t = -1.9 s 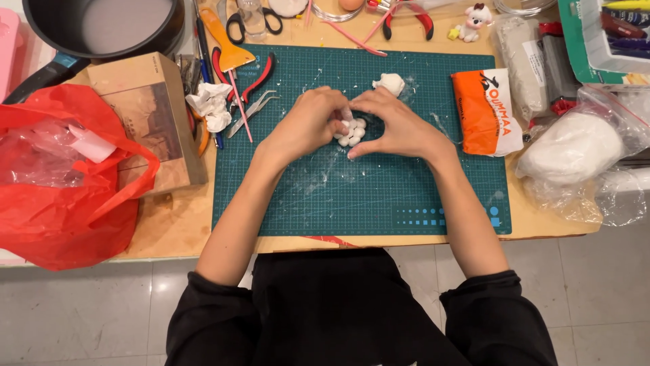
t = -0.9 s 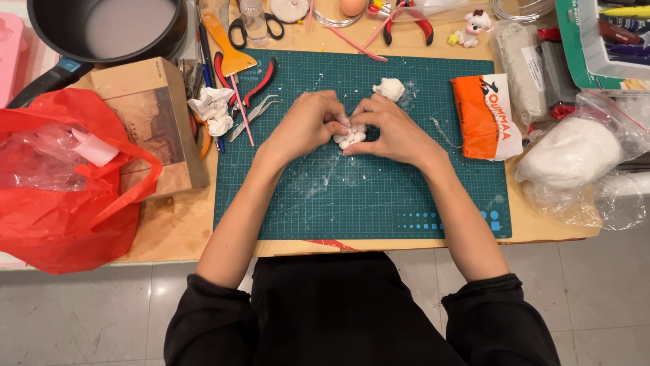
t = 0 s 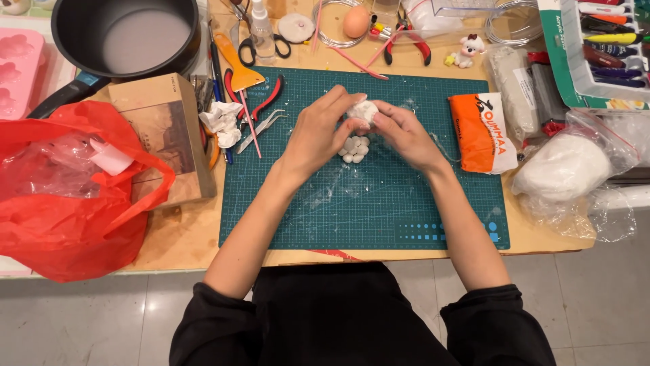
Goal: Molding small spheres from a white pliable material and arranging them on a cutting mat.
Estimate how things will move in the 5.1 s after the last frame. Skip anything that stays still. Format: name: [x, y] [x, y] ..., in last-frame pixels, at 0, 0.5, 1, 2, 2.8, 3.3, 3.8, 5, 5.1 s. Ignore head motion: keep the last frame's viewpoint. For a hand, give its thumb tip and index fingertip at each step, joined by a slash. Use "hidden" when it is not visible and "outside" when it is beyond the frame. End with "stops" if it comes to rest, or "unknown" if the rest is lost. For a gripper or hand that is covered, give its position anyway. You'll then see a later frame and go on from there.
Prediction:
white clay lump: [364, 113] [367, 122] [365, 115] [378, 110] [371, 111] [400, 110] stops
small white clay ball: hidden hidden hidden [335, 84] [333, 90] [350, 95] hidden [382, 122] [381, 127]
left hand: [359, 124]/[363, 94] [360, 133]/[364, 118] [356, 102]/[363, 108] [336, 83]/[342, 80] [337, 91]/[344, 96] [350, 99]/[351, 89] [401, 136]/[400, 81] [376, 131]/[380, 124] [378, 136]/[376, 124]
right hand: [371, 120]/[354, 114] [377, 109]/[353, 113] [373, 108]/[362, 109] [388, 101]/[369, 104] [370, 110]/[364, 100] [375, 100]/[379, 75] [417, 132]/[360, 78] [401, 89]/[365, 86] [392, 92]/[361, 88]

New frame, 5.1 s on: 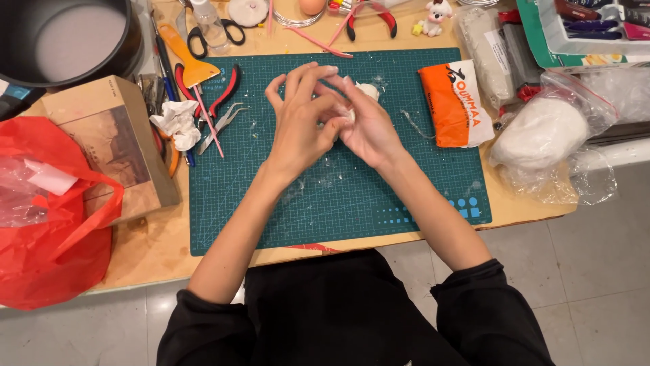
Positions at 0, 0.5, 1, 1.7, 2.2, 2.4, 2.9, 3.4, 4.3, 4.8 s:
left hand: [347, 124]/[343, 112] [409, 164]/[401, 91] [428, 177]/[428, 103] [421, 177]/[410, 109] [431, 149]/[422, 76] [419, 192]/[428, 121] [417, 154]/[418, 75] [413, 202]/[416, 134] [414, 150]/[421, 74] [418, 183]/[427, 113]
right hand: [357, 75]/[323, 74] [394, 72]/[320, 62] [403, 82]/[330, 62] [430, 74]/[347, 62] [352, 113]/[282, 126] [389, 120]/[329, 89] [366, 126]/[283, 139] [411, 161]/[433, 120] [379, 119]/[308, 114] [409, 110]/[349, 81]

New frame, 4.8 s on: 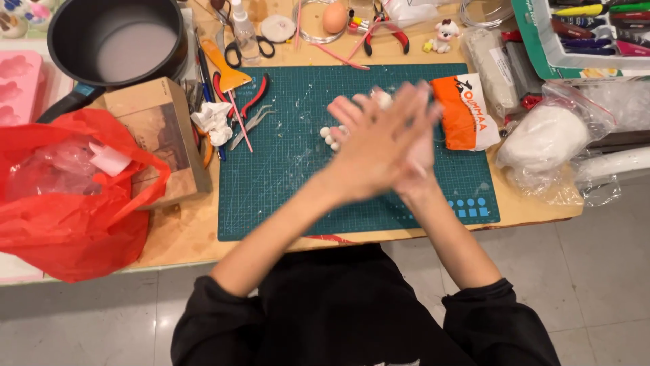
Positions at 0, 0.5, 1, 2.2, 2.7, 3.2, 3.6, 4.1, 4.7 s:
white clay lump: [383, 100] [383, 100] [383, 100] [383, 100] [383, 100] [383, 100] [383, 100] [375, 99] [340, 95]
small white clay ball: hidden hidden [372, 140] [343, 125] [342, 127] [338, 131] [340, 131] hidden hidden
left hand: [431, 168]/[438, 104] [426, 124]/[421, 57] [403, 98]/[393, 36] [345, 135]/[344, 123] [349, 134]/[335, 119] [334, 134]/[332, 127] [336, 132]/[333, 126] [342, 137]/[352, 116] [348, 117]/[339, 77]
right hand: [422, 98]/[368, 78] [383, 115]/[317, 114] [393, 98]/[347, 84] [356, 127]/[351, 116] [355, 131]/[350, 122] [351, 133]/[350, 128] [350, 132]/[347, 125] [381, 107]/[375, 93] [356, 88]/[340, 90]

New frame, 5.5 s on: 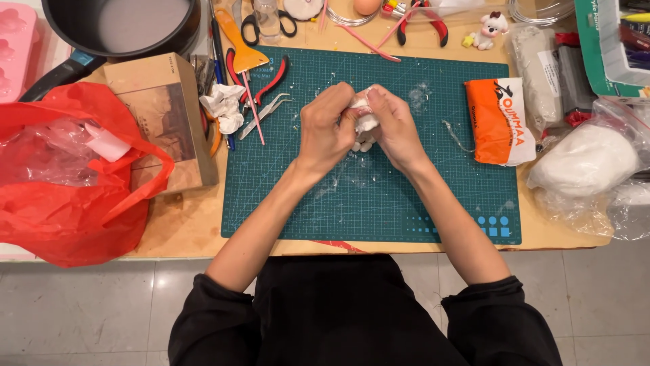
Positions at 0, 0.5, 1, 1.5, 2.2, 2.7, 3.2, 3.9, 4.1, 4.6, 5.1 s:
white clay lump: [364, 112] [369, 110] [381, 108] [383, 126] [390, 128] [397, 129] [409, 107] [414, 106] stops
small white clay ball: hidden hidden hidden hidden hidden [354, 90] [354, 89] [384, 101] [386, 107] [379, 114] [382, 119]
left hand: [357, 104]/[348, 106] [354, 93]/[362, 101] [373, 101]/[376, 84] [376, 128]/[373, 112] [386, 132]/[391, 106] [362, 94]/[365, 102] [347, 86]/[360, 70] [377, 102]/[380, 93] [383, 112]/[391, 92] [377, 121]/[370, 111] [386, 126]/[389, 103]
right hand: [375, 93]/[354, 108] [371, 97]/[371, 97] [392, 96]/[384, 94] [384, 108]/[375, 120] [409, 97]/[379, 118] [405, 101]/[383, 126] [388, 121]/[397, 96] [395, 100]/[389, 90] [398, 103]/[380, 89] [389, 113]/[364, 109] [403, 104]/[376, 116]

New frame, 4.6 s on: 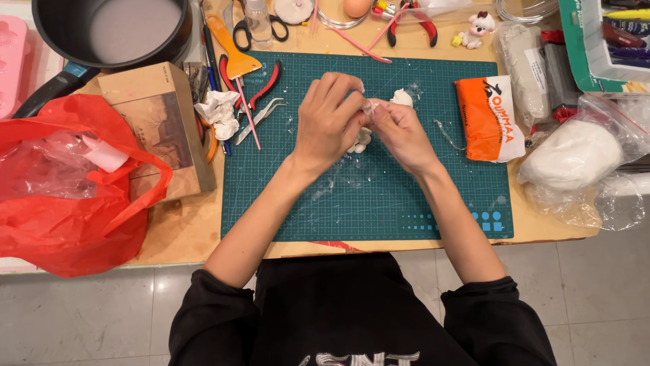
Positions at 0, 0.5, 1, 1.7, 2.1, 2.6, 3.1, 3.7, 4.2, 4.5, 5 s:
small white clay ball: [369, 108] [371, 112] hidden hidden hidden hidden [400, 92] [361, 137] [353, 137] [354, 139] hidden
left hand: [366, 115]/[359, 105] [375, 119]/[377, 96] [389, 139]/[410, 113] [456, 116]/[464, 43] [456, 105]/[464, 42] [425, 55]/outside [399, 101]/[399, 85] [349, 146]/[364, 137] [353, 148]/[352, 128] [351, 144]/[348, 129] [354, 151]/[352, 120]
right hand: [378, 107]/[354, 103] [392, 98]/[365, 110] [445, 65]/[371, 55] [440, 87]/[359, 65] [439, 88]/[352, 68] [420, 75]/[376, 58] [444, 64]/[390, 76] [361, 153]/[351, 107] [361, 145]/[351, 128] [361, 145]/[350, 127] [371, 143]/[361, 116]

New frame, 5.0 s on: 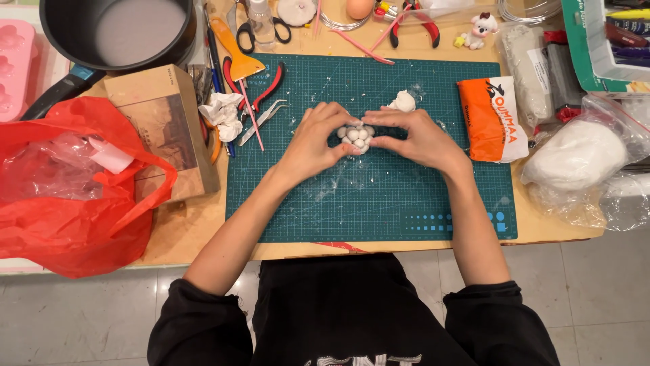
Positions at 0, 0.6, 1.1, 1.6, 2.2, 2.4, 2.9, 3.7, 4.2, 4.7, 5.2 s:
white clay lump: [402, 102] [408, 91] [389, 119] [404, 138] [387, 205] [388, 204] [416, 204] [350, 174] [412, 100] [385, 98] [405, 135]
orange and white clay packet: [492, 119] [492, 119] [492, 119] [492, 119] [492, 119] [492, 119] [492, 119] [492, 119] [484, 113] [523, 69] [467, 159]
left hand: [358, 154]/[356, 124] [345, 107]/[349, 86] [399, 157]/[400, 82] [393, 142]/[402, 135] [366, 179]/[398, 202] [373, 188]/[393, 179] [423, 217]/[420, 186] [335, 128]/[340, 174] [422, 100]/[430, 71] [386, 92]/[399, 92] [428, 151]/[445, 137]
right hand: [374, 147]/[365, 120] [399, 92]/[394, 77] [443, 79]/[374, 81] [425, 134]/[388, 110] [386, 222]/[376, 177] [373, 222]/[366, 192] [438, 186]/[434, 209] [469, 156]/[466, 139] [484, 111]/[443, 93] [503, 83]/[510, 65] [435, 173]/[452, 149]

